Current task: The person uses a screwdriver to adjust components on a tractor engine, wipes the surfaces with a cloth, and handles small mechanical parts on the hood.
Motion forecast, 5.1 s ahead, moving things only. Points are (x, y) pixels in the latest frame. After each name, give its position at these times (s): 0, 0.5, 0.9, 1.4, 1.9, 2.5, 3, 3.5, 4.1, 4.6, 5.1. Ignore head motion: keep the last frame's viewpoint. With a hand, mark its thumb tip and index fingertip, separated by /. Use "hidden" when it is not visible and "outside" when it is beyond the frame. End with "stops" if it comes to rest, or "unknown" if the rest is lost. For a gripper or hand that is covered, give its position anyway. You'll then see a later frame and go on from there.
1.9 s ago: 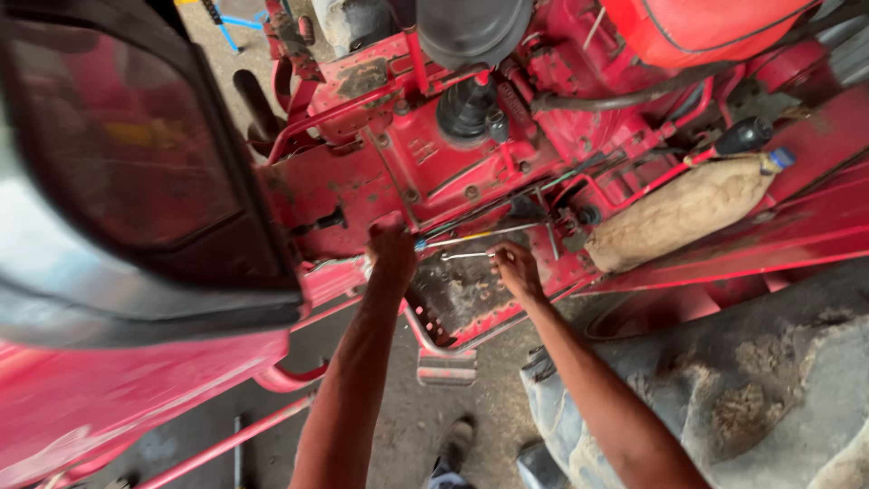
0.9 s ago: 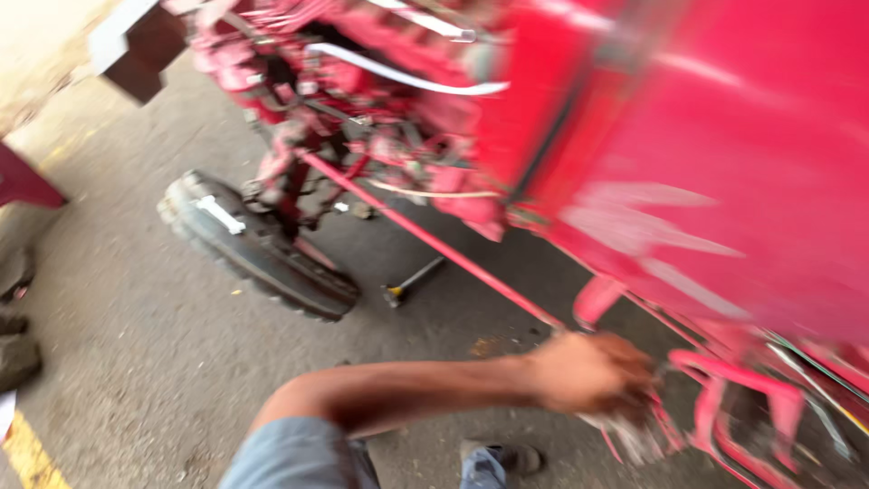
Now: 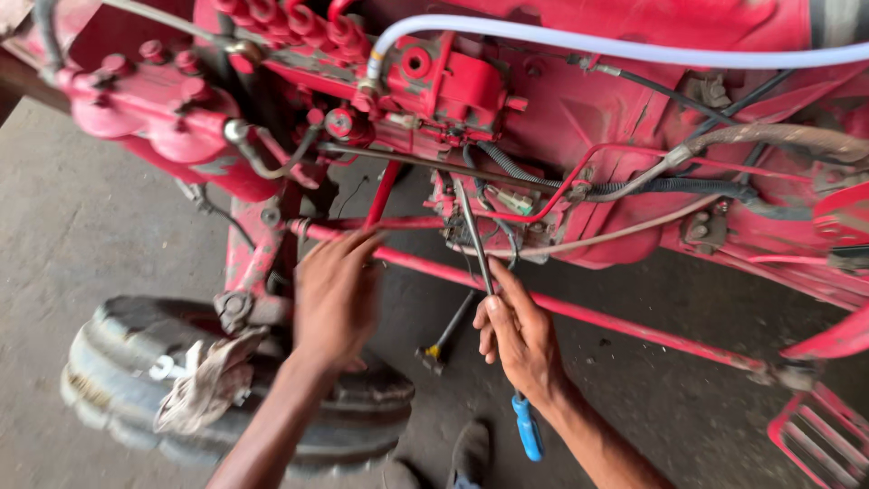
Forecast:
long blue-handled screwdriver: (500, 322) (500, 309) (516, 297) (524, 288) (518, 304) (524, 307) (522, 292) (518, 284) (521, 289) (533, 300) (451, 287)
left hand: (370, 274)/(376, 239) (469, 170)/(465, 168) (475, 169)/(482, 154) (471, 169)/(486, 144) (474, 162)/(490, 138) (481, 145)/(464, 147) (482, 139)/(463, 141) (481, 135)/(462, 137) (481, 137)/(464, 137) (493, 148)/(477, 154) (489, 148)/(481, 133)
right hand: (494, 301)/(488, 262) (497, 269)/(492, 229) (508, 251)/(507, 213) (505, 237)/(505, 201) (506, 247)/(505, 208) (508, 250)/(505, 209) (506, 238)/(501, 202) (506, 235)/(504, 199) (504, 236)/(503, 199) (503, 238)/(506, 195) (465, 231)/(470, 201)

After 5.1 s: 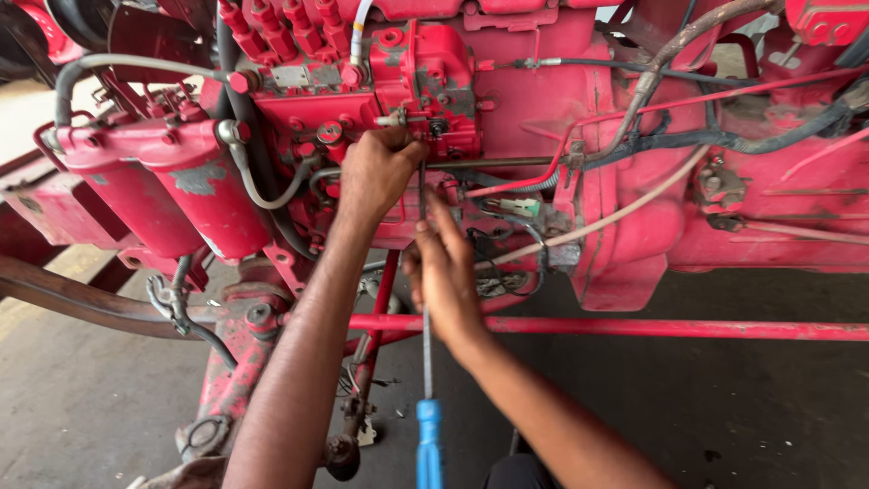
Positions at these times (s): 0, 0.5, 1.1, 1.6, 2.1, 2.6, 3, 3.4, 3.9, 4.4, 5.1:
long blue-handled screwdriver: (426, 333) (421, 314) (449, 311) (423, 307) (444, 311) (444, 313) (442, 314) (434, 314) (437, 313) stops
right hand: (420, 227)/(419, 202) (418, 231)/(403, 229) (436, 217)/(410, 212) (423, 214)/(397, 204) (429, 222)/(409, 211) (427, 219)/(409, 209) (426, 221)/(409, 209) (427, 217)/(408, 207) (427, 221)/(411, 210) (432, 214)/(409, 205) (433, 215)/(409, 206)

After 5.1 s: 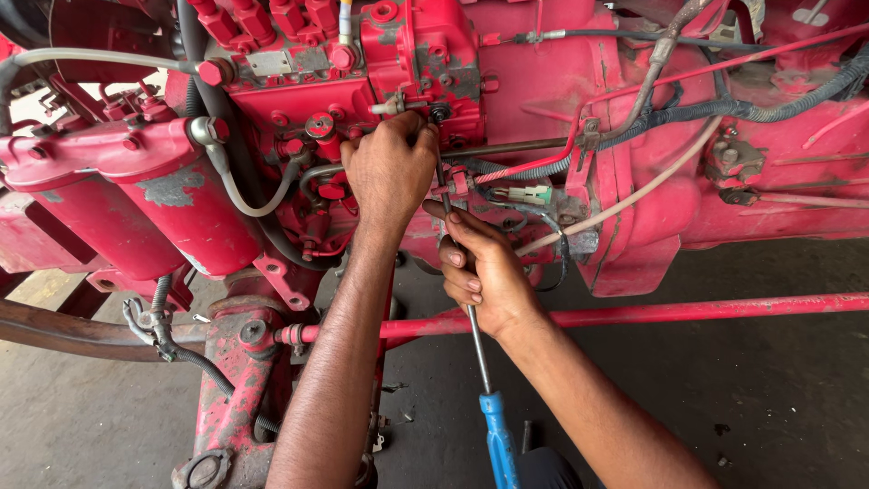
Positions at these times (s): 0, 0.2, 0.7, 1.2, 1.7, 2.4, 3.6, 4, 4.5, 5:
long blue-handled screwdriver: (474, 323) (470, 321) (460, 319) (451, 324) (438, 324) (447, 321) (429, 322) (444, 319) (446, 320) (453, 316)
right hand: (457, 216)/(428, 207) (455, 220)/(429, 210) (451, 217)/(419, 205) (453, 210)/(415, 199) (449, 215)/(411, 213) (455, 216)/(415, 215) (439, 211)/(415, 219) (441, 215)/(415, 210) (442, 208)/(417, 203) (446, 207)/(418, 203)

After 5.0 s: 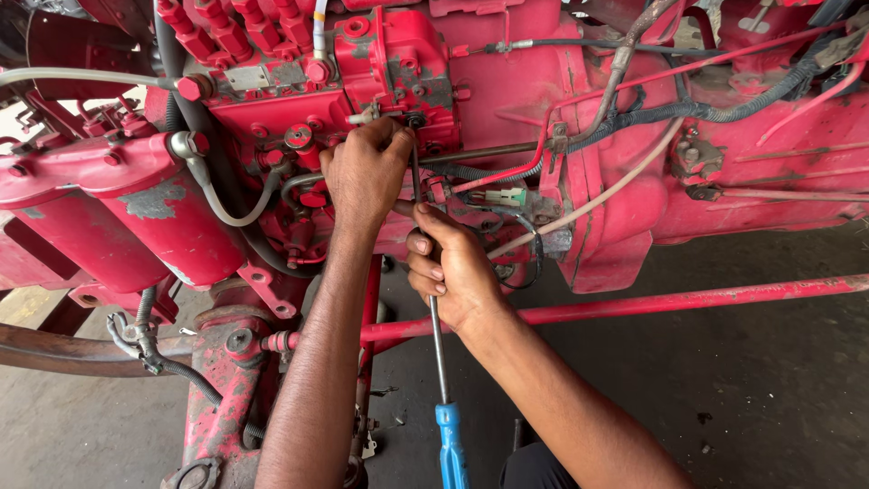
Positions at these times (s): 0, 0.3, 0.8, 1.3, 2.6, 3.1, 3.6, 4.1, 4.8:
long blue-handled screwdriver: (434, 318) (438, 317) (436, 321) (439, 321) (436, 324) (412, 334) (399, 322) (458, 346) (358, 330)
left hand: (406, 130)/(404, 147) (406, 131)/(402, 148) (413, 129)/(400, 152) (415, 129)/(402, 148) (408, 142)/(397, 154) (408, 138)/(396, 147) (395, 143)/(399, 147) (411, 149)/(386, 188) (384, 143)/(387, 155)
right hand: (424, 210)/(397, 206) (423, 208)/(412, 208) (427, 197)/(399, 199) (430, 195)/(417, 206) (436, 254)/(406, 255) (423, 250)/(391, 248) (406, 249)/(380, 252) (464, 355)/(442, 333) (379, 283)/(357, 286)

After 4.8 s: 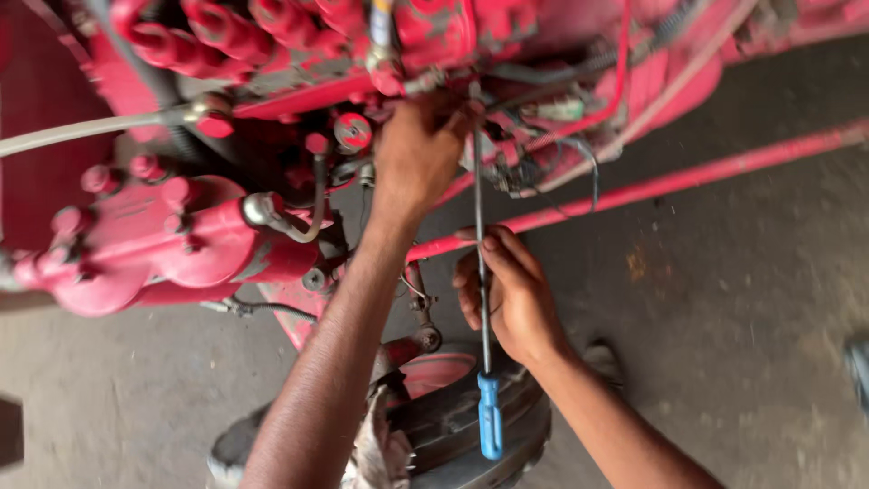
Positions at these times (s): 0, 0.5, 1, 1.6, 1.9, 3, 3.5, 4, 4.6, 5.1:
long blue-handled screwdriver: (482, 278) (465, 270) (477, 266) (478, 260) (479, 259) (493, 265) (492, 264) (484, 272) (482, 262) (483, 251)
left hand: (470, 110)/(461, 104) (457, 105)/(441, 106) (454, 102)/(444, 107) (456, 103)/(447, 102) (456, 101)/(447, 101) (452, 98)/(441, 99) (452, 98)/(440, 97) (448, 105)/(442, 105) (447, 97)/(439, 98) (453, 97)/(444, 100)
right hand: (490, 243)/(465, 240) (460, 374)/(474, 322) (478, 368)/(492, 317) (479, 361)/(497, 312) (478, 359)/(492, 308) (496, 367)/(510, 309) (500, 370)/(514, 312) (488, 370)/(501, 313) (489, 366)/(494, 309) (493, 358)/(497, 303)

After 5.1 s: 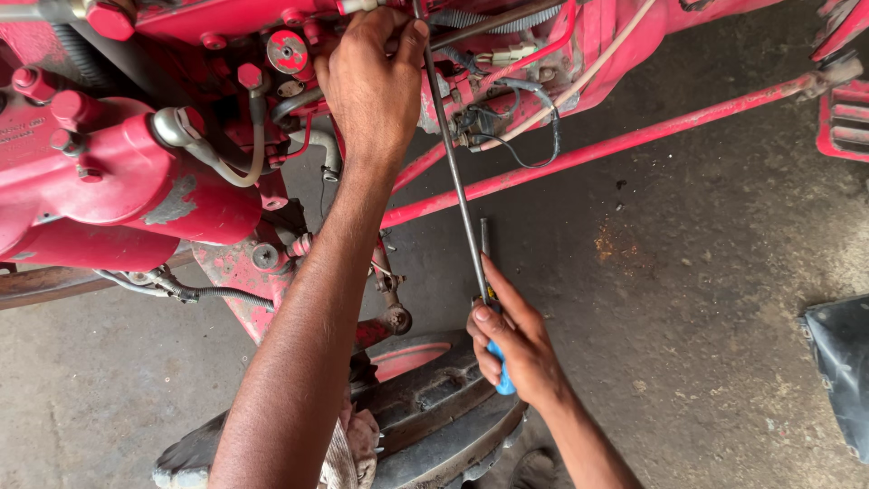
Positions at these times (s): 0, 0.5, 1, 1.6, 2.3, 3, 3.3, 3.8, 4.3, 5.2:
left hand: (421, 23)/(410, 32) (421, 24)/(406, 37) (421, 19)/(402, 30) (432, 24)/(408, 38) (435, 34)/(418, 38) (435, 40)/(420, 51) (437, 42)/(421, 49) (434, 44)/(421, 49) (427, 41)/(414, 48) (423, 26)/(404, 31)
right hand: (479, 312)/(480, 258) (491, 311)/(473, 261) (491, 285)/(464, 251) (483, 273)/(472, 232) (484, 269)/(465, 231) (499, 262)/(469, 232) (492, 256)/(466, 229) (474, 260)/(457, 227) (485, 256)/(456, 231) (497, 248)/(479, 210)

